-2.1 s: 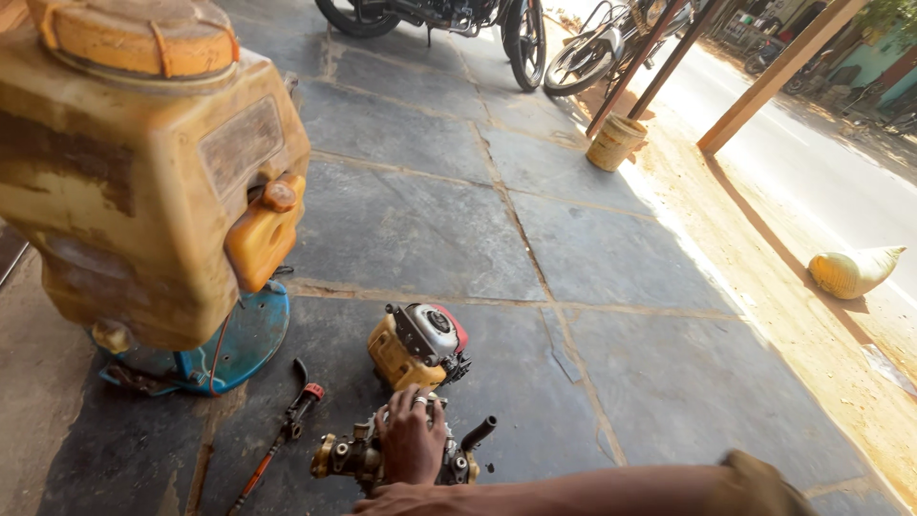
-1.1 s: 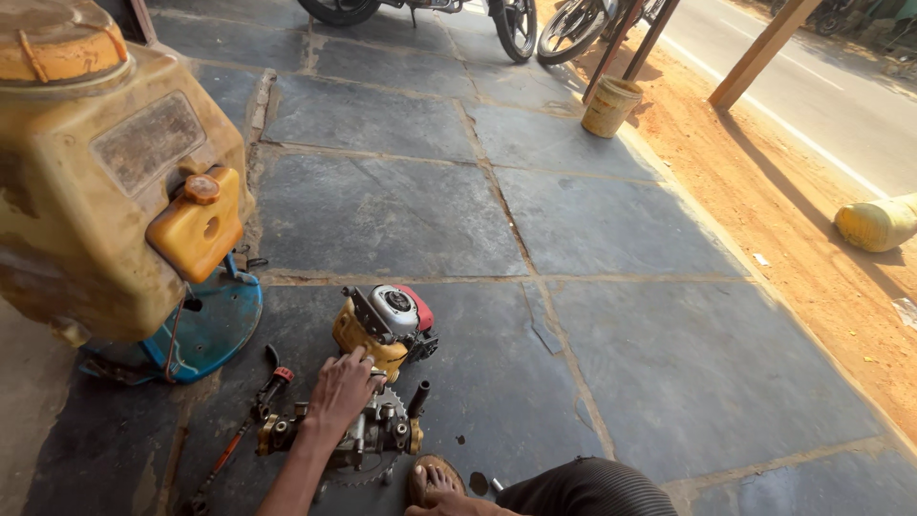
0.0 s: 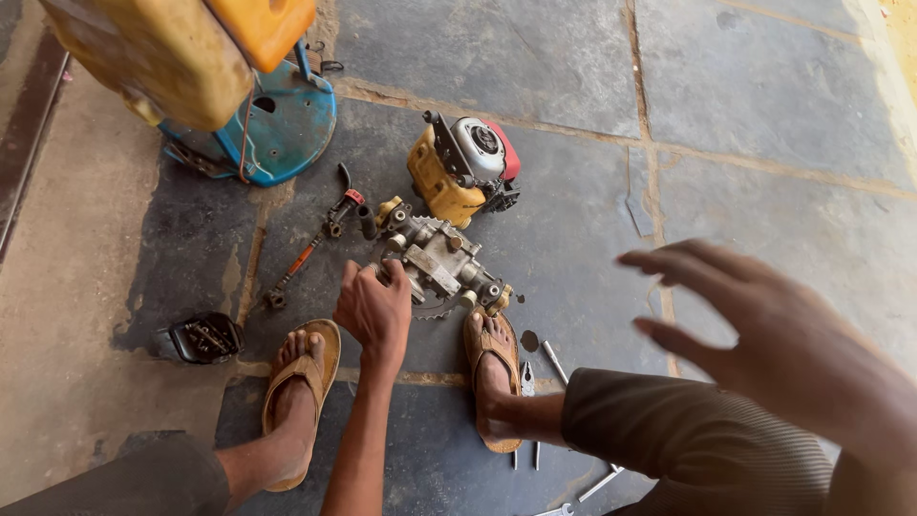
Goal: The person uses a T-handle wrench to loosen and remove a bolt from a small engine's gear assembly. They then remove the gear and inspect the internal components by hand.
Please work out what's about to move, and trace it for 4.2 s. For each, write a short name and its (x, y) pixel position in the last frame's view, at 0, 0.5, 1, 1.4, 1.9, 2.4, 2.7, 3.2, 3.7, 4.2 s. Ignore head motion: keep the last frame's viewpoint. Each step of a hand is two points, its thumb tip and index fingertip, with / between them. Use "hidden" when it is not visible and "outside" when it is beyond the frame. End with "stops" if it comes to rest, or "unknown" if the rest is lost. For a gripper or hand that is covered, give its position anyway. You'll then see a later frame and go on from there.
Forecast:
long steel T-handle wrench: hidden (581, 412) (572, 413) (573, 419) (558, 410) (549, 404) (548, 408) (545, 418) (544, 417) (551, 409)
left hand: (386, 257)/(381, 286) (447, 242)/(424, 222) (446, 248)/(418, 210) (465, 239)/(444, 228) (481, 269)/(454, 235) (479, 268)/(452, 236) (475, 270)/(452, 234) (470, 266)/(456, 220) (465, 271)/(448, 227) (468, 260)/(464, 222)
right hand: (627, 343)/(605, 284) (605, 420)/(610, 406) (591, 457)/(600, 448) (610, 468)/(585, 468) (595, 476)/(582, 462) (592, 464)/(576, 455) (585, 471)/(574, 470) (578, 485)/(569, 484) (578, 483)/(572, 480) (590, 473)/(584, 478)

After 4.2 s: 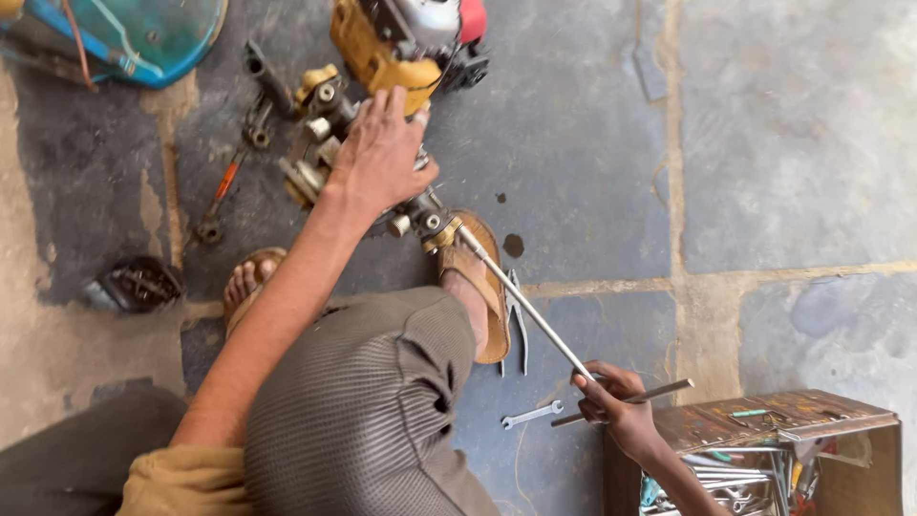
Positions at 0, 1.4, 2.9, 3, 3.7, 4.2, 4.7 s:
metal pump and gear assembly with brass ends: (372, 161) (370, 164) (371, 159) (372, 161) (369, 159) (360, 151) (354, 158)
long steel T-handle wrench: (537, 318) (545, 293) (560, 272) (556, 277) (566, 260) (576, 211) (569, 194)
left hand: (426, 159)/(416, 108) (427, 159)/(404, 99) (429, 151)/(401, 95) (429, 147)/(402, 96) (428, 147)/(393, 93) (413, 125)/(352, 71) (407, 125)/(350, 75)
right hand: (578, 380)/(572, 384) (638, 340)/(617, 338) (631, 318)/(640, 301) (626, 326)/(635, 308) (645, 293)/(649, 303) (700, 244)/(675, 223) (668, 225)/(661, 222)

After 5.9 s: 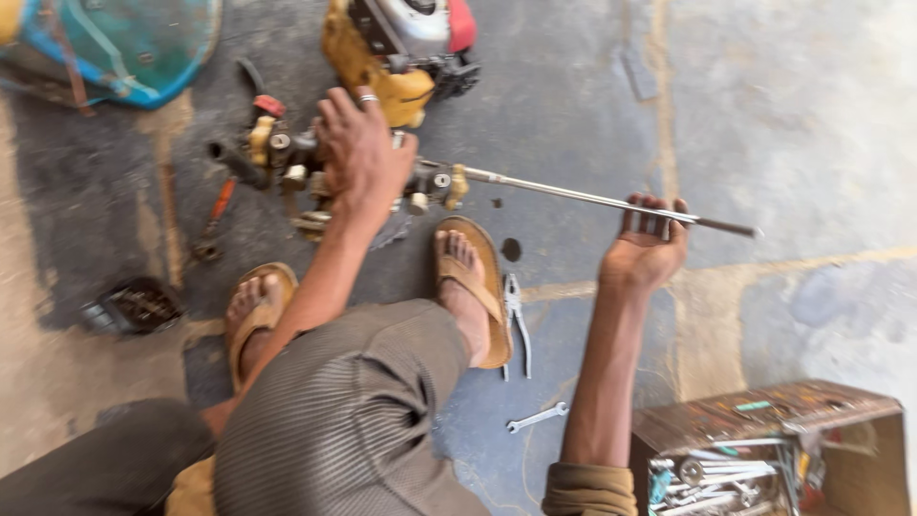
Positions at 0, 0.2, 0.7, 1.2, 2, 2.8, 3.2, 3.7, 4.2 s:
long steel T-handle wrench: (576, 195) (576, 199) (577, 201) (578, 206) (580, 228) (572, 237) stops
left hand: (412, 136)/(352, 81) (409, 140)/(352, 86) (413, 139)/(356, 85) (410, 137)/(362, 87) (417, 154)/(375, 95) stops
right hand: (686, 224)/(674, 206) (720, 225)/(673, 206) (676, 217)/(657, 208) (693, 249)/(670, 220) (686, 274)/(672, 257) (698, 282)/(640, 242) (655, 263)/(651, 238) (671, 273)/(641, 251) (676, 285)/(654, 243)

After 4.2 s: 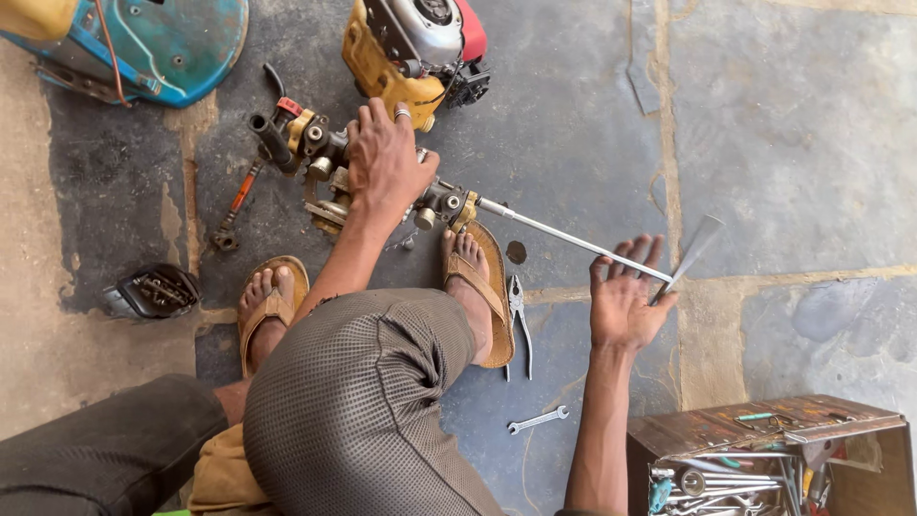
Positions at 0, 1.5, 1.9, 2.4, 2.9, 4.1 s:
long steel T-handle wrench: (576, 241) (571, 274) (565, 272) (564, 274) (559, 276) (531, 310)
right hand: (679, 290)/(658, 247) (669, 312)/(654, 323) (663, 306)/(648, 320) (656, 304)/(648, 300) (637, 314)/(648, 317) (592, 354)/(599, 367)

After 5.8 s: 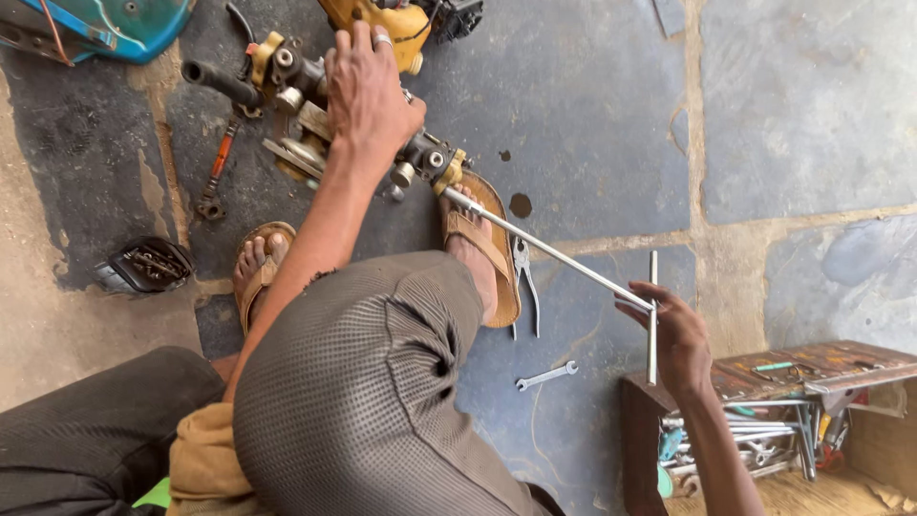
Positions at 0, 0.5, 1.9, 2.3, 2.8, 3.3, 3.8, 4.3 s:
metal pump and gear assembly with brass ends: (355, 115) (353, 134) (321, 123) (325, 120) (332, 121) (338, 121) (338, 119) (328, 123)
long steel T-handle wrench: (550, 251) (562, 232) (533, 185) (544, 176) (547, 178) (561, 174) (559, 165) (544, 182)
left hand: (413, 103)/(370, 22) (407, 105)/(352, 39) (366, 80)/(300, 31) (368, 83)/(306, 38) (377, 83)/(321, 45) stops
right hand: (653, 305)/(633, 285) (651, 263)/(660, 250) (636, 209)/(626, 213) (680, 209)/(644, 176) (649, 186)/(646, 192) (694, 198)/(642, 184) (696, 213)/(638, 156) (637, 202)/(626, 197)

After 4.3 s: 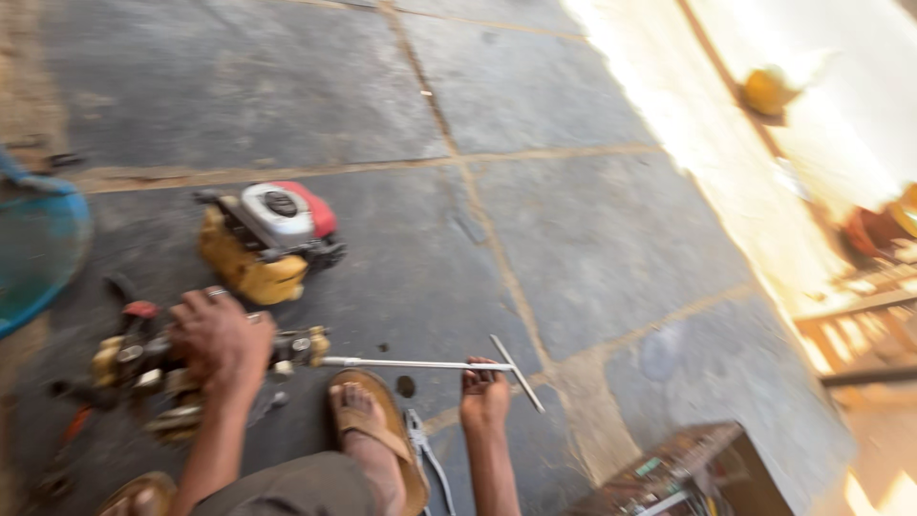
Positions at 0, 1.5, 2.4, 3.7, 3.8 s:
right hand: (497, 362)/(488, 360) (521, 363)/(488, 346) (521, 345)/(498, 356) (517, 341)/(497, 349) (525, 339)/(497, 351)

